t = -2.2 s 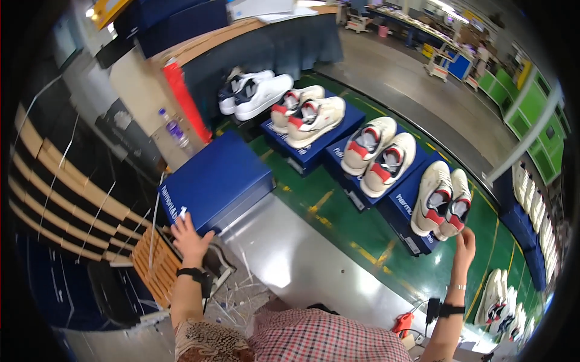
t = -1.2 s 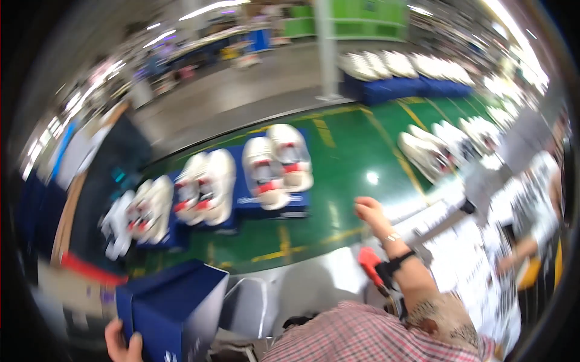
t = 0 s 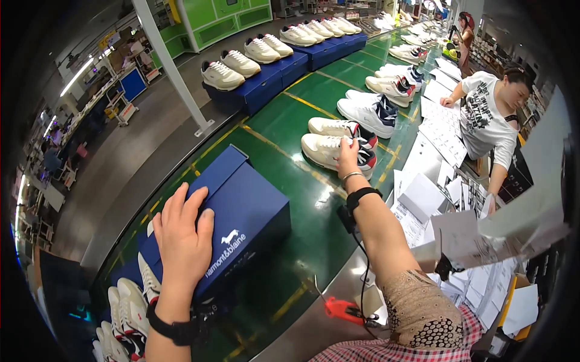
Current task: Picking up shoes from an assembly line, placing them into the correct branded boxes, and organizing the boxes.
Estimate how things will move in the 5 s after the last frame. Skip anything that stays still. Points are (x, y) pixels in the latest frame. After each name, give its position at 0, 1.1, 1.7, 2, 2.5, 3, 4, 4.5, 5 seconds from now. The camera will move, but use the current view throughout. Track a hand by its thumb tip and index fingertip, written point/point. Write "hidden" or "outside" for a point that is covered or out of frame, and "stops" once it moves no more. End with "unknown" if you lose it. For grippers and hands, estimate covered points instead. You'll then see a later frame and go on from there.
blue Harmont & Blaine shoe box: (222, 222) (230, 258) (231, 244) (228, 245) (223, 245) (222, 247) (222, 257) (272, 283) (233, 245)
white barcode label: (354, 135) (249, 243) (271, 255) (271, 258) (270, 264) (268, 266) (268, 278) (365, 305) hidden
pair of cream sneakers with red heels: (339, 147) (339, 147) (339, 147) (339, 147) (339, 147) (339, 147) (339, 147) (339, 147) (330, 154)
left hand: (206, 215)/(202, 193) (252, 254)/(246, 252) (262, 259)/(246, 264) (260, 263)/(245, 267) (258, 267)/(242, 268) (255, 269)/(238, 272) (247, 263)/(217, 236) (341, 311)/(335, 297) (276, 289)/(269, 272)
right hand: (342, 139)/(350, 137) (288, 282)/(283, 214) (284, 227)/(283, 206) (284, 231)/(283, 209) (282, 237)/(280, 217) (279, 239)/(279, 219) (260, 239)/(264, 192) (337, 241)/(310, 219) (337, 160)/(341, 156)

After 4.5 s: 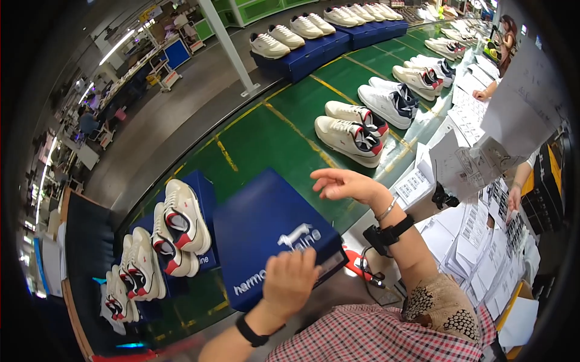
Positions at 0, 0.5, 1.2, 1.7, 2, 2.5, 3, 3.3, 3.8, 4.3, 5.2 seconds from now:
blue Harmont & Blaine shoe box: (274, 237) (251, 202) (252, 194) stops
white barcode label: (332, 262) hidden hidden hidden (212, 274) stops
pair of cream sneakers with red heels: (352, 133) (350, 131) (305, 140) (235, 182) (167, 245) stops
left hand: (317, 268)/(311, 251) (274, 242)/(271, 225) (267, 219)/(260, 206) (281, 287)/(269, 276) (273, 295)/(264, 284) (275, 294)/(271, 283) (331, 309)/(334, 299) (373, 320)/(377, 310) outside outside unknown
right hand: (327, 202)/(311, 180) (357, 138)/(361, 135) (318, 141)/(327, 141) (238, 198)/(242, 186) (292, 260)/(291, 242) (412, 350)/(423, 342) outside outside outside outside unknown

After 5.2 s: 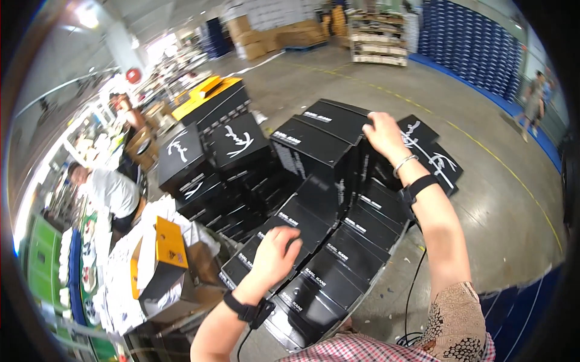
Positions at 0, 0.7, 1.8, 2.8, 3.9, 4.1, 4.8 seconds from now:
black Karl Kani shoe box: (313, 158) (305, 169) (193, 358) hidden hidden hidden hidden
black Karl Kani shoe box: (343, 131) (339, 140) (262, 351) outside hidden hidden hidden
left hand: (298, 243)/(296, 234) (329, 168)/(320, 152) outside unknown
right hand: (367, 127)/(370, 118) (355, 129)/(367, 121) outside/(287, 342) outside unknown

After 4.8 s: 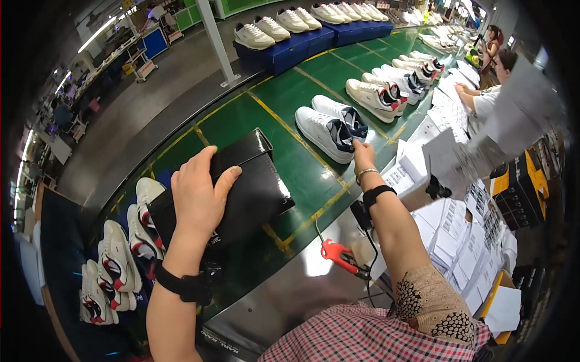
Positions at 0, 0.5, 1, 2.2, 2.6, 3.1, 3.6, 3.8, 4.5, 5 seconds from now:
black Karl Kani shoe box: (227, 195) (222, 193) (236, 210) (225, 206) (184, 194) (215, 209) stops
black Karl Kani shoe box: (222, 348) (222, 348) (222, 348) (222, 348) (222, 348) (222, 348) (218, 356) (221, 347) (227, 328) (228, 325)
black barcode label: hidden (310, 108) (275, 199) (268, 208) (209, 197) (235, 229) (251, 247) stops
pair of white sneakers with navy heels: (331, 128) (331, 128) (331, 128) (331, 128) (326, 133) (325, 135) (255, 152) (210, 168) (198, 254) (198, 254)
left hand: (237, 169)/(212, 150) (224, 158)/(218, 146) (261, 213)/(251, 219) (260, 218)/(230, 177) (174, 189)/(168, 174) (230, 289)/(221, 280) (221, 342)/(207, 342) (221, 347)/(208, 350) (229, 355)/(221, 355) (241, 348)/(238, 346)
right hand: (353, 142)/(357, 147) (320, 106)/(320, 104) (280, 187)/(274, 168) (289, 165)/(300, 135) (342, 160)/(341, 151) (349, 154)/(342, 152) (281, 153)/(271, 142) (245, 163)/(230, 151) (257, 309)/(243, 293) (253, 313)/(235, 291)

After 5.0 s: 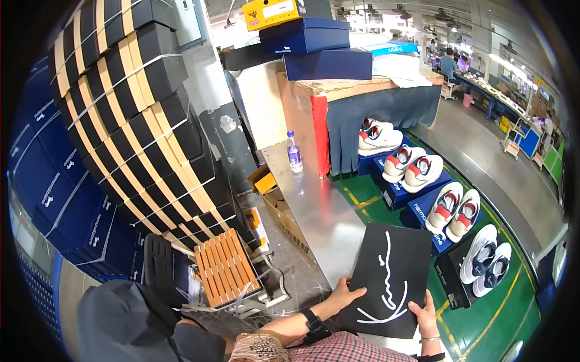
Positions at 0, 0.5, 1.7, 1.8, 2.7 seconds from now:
black Karl Kani shoe box: (388, 279) (410, 302) (397, 297) (397, 297) hidden
left hand: (366, 289)/(352, 282) (384, 326)/(376, 322) (307, 333)/(301, 327) (303, 333)/(297, 328) outside
right hand: (411, 304)/(423, 288) (445, 310)/(452, 286) (446, 308)/(456, 288) (444, 308)/(455, 287) (181, 353)/(175, 341)

